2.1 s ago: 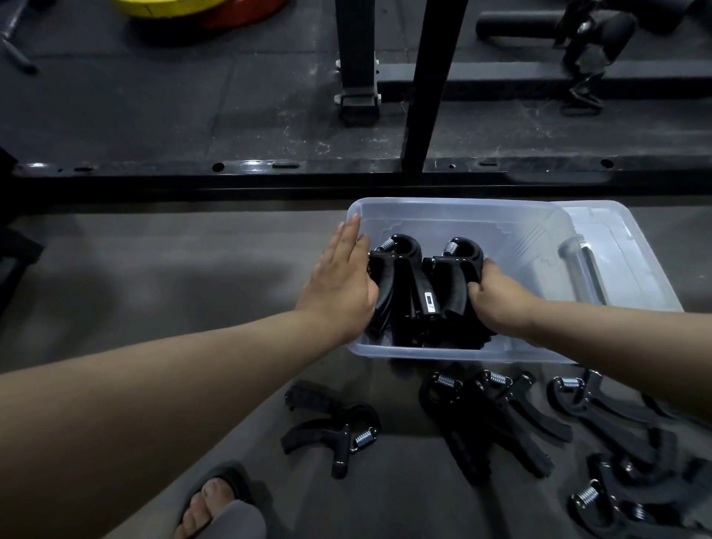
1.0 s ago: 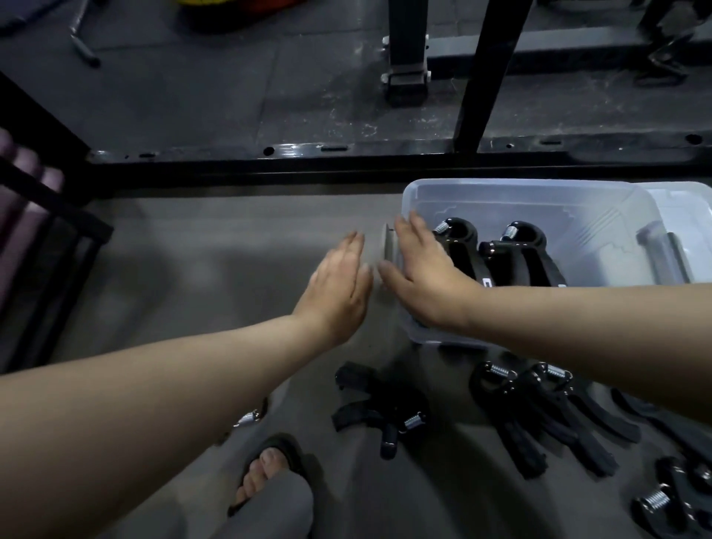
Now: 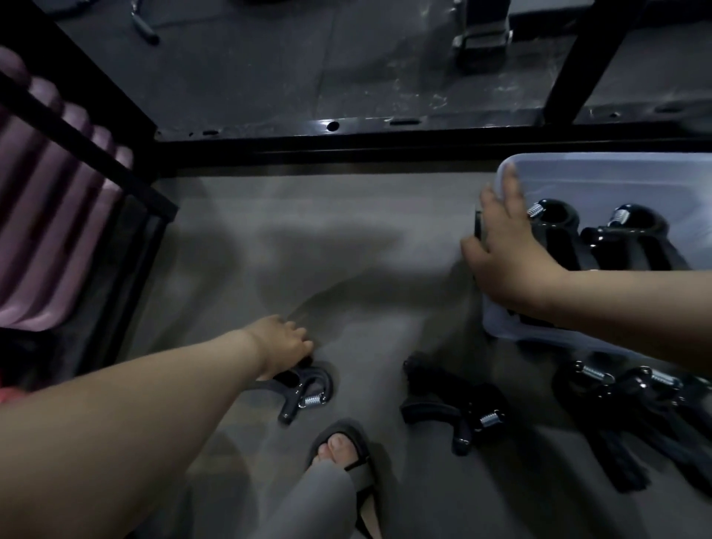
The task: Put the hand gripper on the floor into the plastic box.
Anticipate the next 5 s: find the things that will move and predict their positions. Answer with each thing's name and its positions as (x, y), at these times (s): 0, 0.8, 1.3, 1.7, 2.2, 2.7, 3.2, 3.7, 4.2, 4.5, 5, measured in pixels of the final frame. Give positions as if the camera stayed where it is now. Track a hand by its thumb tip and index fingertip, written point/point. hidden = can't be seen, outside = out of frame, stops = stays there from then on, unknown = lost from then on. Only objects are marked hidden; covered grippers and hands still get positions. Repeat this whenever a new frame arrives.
black hand gripper: (291, 385) (411, 226) (541, 219) (603, 211) (553, 235) (556, 240) (560, 243) stops
black hand gripper: (456, 405) (456, 405) (456, 405) (456, 405) (456, 405) (456, 405) (456, 405) (456, 405) (495, 400) (506, 408) (534, 444)
left hand: (287, 357)/(305, 342) (416, 234)/(444, 244) (543, 236)/(565, 252) (509, 238)/(518, 193) (507, 219)/(505, 176) (510, 232)/(510, 180) (512, 236)/(512, 187) (512, 252)/(516, 203) stops
right hand: (470, 235)/(482, 186) (473, 257)/(471, 209) (538, 218)/(542, 244) (626, 191)/(621, 233) (583, 209)/(596, 234) (573, 242)/(602, 226) (574, 291)/(572, 256) (531, 430)/(501, 414) (537, 417)/(505, 400) (555, 411)/(495, 399) (575, 422)/(575, 428)

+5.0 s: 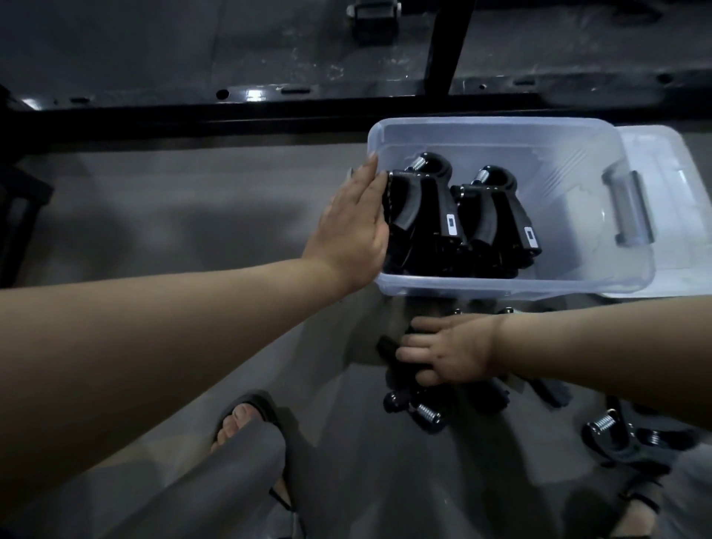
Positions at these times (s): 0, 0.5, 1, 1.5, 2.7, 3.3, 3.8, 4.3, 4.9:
black hand gripper: (417, 383) (436, 330) (518, 167) (503, 188) (491, 207) (496, 201) stops
left hand: (379, 212)/(383, 164) (381, 210)/(384, 164) (379, 201)/(385, 152) (383, 205)/(385, 159) (386, 204)/(388, 160) (387, 206)/(392, 166) (400, 218)/(397, 179) (416, 255)/(411, 208) (520, 259)/(525, 213)
right hand: (446, 359)/(450, 364) (426, 311)/(429, 309) (518, 164)/(509, 165) (515, 181)/(512, 184) (509, 234)/(510, 210) (516, 241)/(523, 216) (541, 256)/(544, 241) (556, 316)/(561, 260) (582, 383)/(530, 342)

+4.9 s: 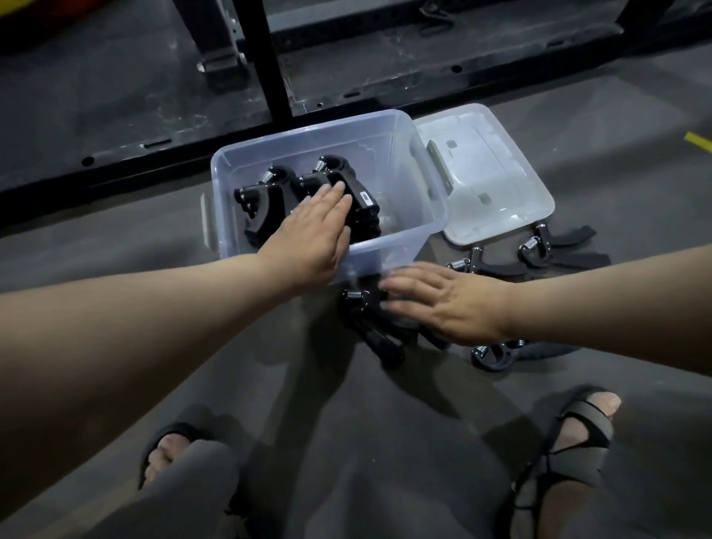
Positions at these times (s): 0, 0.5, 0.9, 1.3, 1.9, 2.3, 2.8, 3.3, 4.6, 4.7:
black hand gripper: (423, 328) (412, 298) (416, 311) (436, 310) (392, 160) (383, 203) (382, 217) hidden hidden hidden
black hand gripper: (372, 320) (372, 320) (372, 320) (372, 320) (372, 320) (372, 320) (372, 320) (372, 320) (357, 341) (374, 343)
left hand: (346, 228)/(345, 192) (350, 225)/(346, 193) (332, 224)/(332, 188) (331, 226)/(331, 189) (332, 225)/(332, 190) (332, 224)/(330, 185) (331, 222)/(330, 183) (330, 225)/(327, 186) (323, 220)/(320, 184) (321, 219)/(320, 183)
right hand: (431, 313)/(387, 294) (437, 320)/(422, 283) (428, 315)/(443, 281) (457, 322)/(448, 313) (390, 166)/(385, 176) (389, 215)/(370, 218) (372, 227)/(366, 222) (363, 177)/(379, 199) (371, 346)/(373, 337) (392, 346)/(390, 337)

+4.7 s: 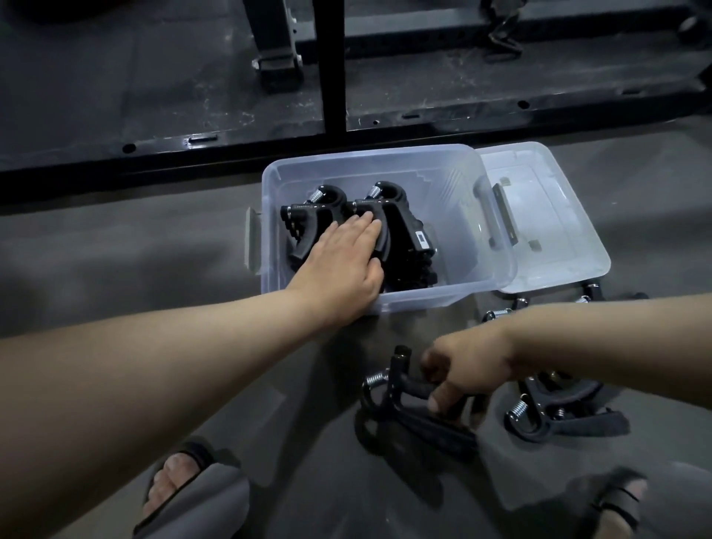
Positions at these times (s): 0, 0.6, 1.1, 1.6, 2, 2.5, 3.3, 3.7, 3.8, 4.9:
black hand gripper: (414, 402) (459, 219) (434, 250) (434, 253) (434, 254) (434, 254) (434, 254) (434, 254) (434, 254) hidden
black hand gripper: (510, 310) (510, 310) (510, 310) (510, 310) (510, 310) (525, 332) (530, 355) (471, 193) (463, 202) (437, 246)
left hand: (374, 257)/(377, 215) (367, 249)/(367, 215) (302, 231)/(299, 200) (303, 233)/(300, 203) (320, 249)/(317, 217) (410, 258)/(407, 219) (407, 255)/(401, 217) stops
right hand: (435, 410)/(430, 395) (465, 234)/(458, 234) (444, 258)/(435, 268) (443, 264)/(435, 270) (509, 242)/(493, 231) (530, 353)/(534, 322) (555, 366)/(550, 355) (483, 202)/(471, 211) (477, 211)/(472, 225) (454, 267)/(450, 264)

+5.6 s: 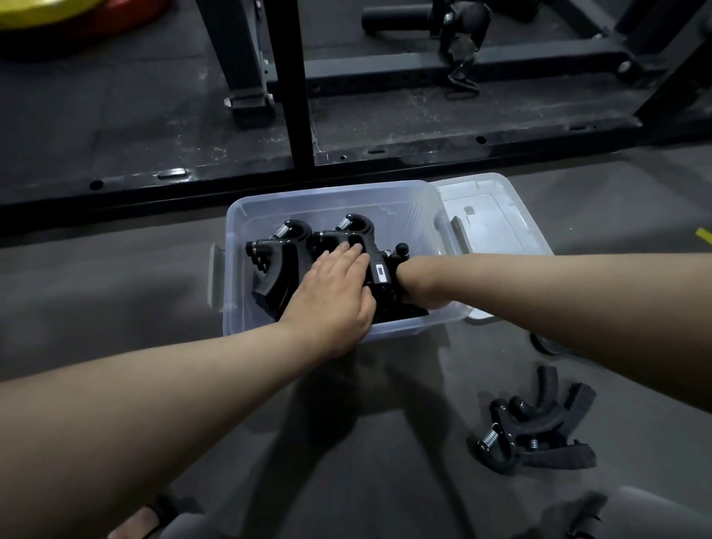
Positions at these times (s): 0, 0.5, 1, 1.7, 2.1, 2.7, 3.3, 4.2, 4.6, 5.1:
black hand gripper: (545, 343) (545, 343) (545, 343) (575, 342) (561, 352) (617, 323) (354, 239) (273, 258) (284, 252) (284, 252)
left hand: (366, 287)/(363, 249) (366, 285)/(363, 248) (366, 289)/(362, 252) (403, 297)/(398, 264) (403, 295)/(399, 263) (353, 303)/(350, 265) (276, 290)/(272, 250) (269, 274)/(267, 237) (276, 268)/(271, 238) (318, 278)/(313, 248)
right hand: (407, 290)/(408, 291) (411, 301)/(411, 299) (431, 248)/(423, 246) (569, 375)/(559, 335) (574, 368)/(567, 338) (603, 293)/(591, 320) (369, 246)/(361, 242) (294, 267)/(312, 255) (389, 262)/(384, 245) (535, 415)/(538, 398)

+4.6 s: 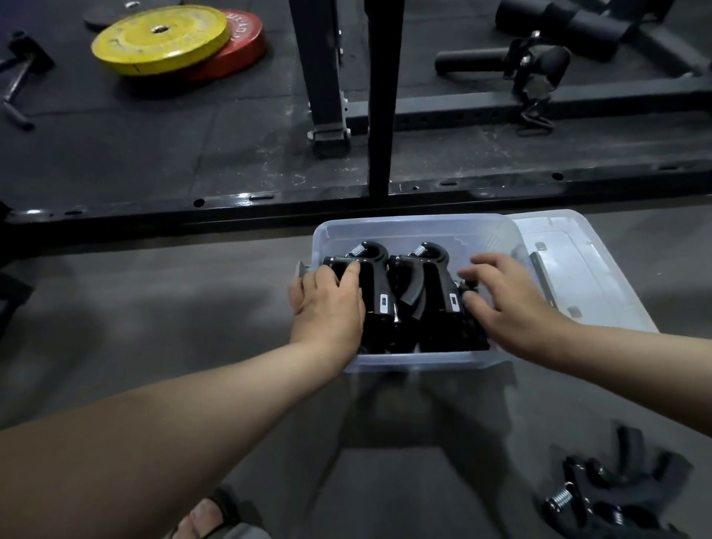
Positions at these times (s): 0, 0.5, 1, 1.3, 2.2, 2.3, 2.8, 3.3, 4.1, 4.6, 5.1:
black hand gripper: (590, 507) (590, 507) (584, 508) (542, 447) (507, 482) (515, 492) (435, 272) (426, 281) (429, 275) stops
black hand gripper: (636, 476) (636, 476) (636, 476) (636, 476) (636, 476) (636, 476) (636, 476) (636, 476) (636, 476) (637, 503) (613, 490)
left hand: (356, 288)/(353, 260) (398, 302)/(392, 272) (400, 313)/(391, 278) (399, 312)/(391, 279) (397, 312)/(385, 278) (396, 309)/(386, 275) (369, 287)/(361, 259) (370, 292)/(364, 266) (420, 305)/(411, 275) stops
right hand: (467, 292)/(461, 275) (622, 477)/(624, 459) outside/(562, 436) (547, 459)/(536, 431) (530, 505)/(525, 481) (545, 523)/(527, 496) (452, 268)/(468, 275) (431, 282)/(448, 281) (501, 326)/(490, 303) (655, 502)/(595, 454) (650, 517)/(585, 444)

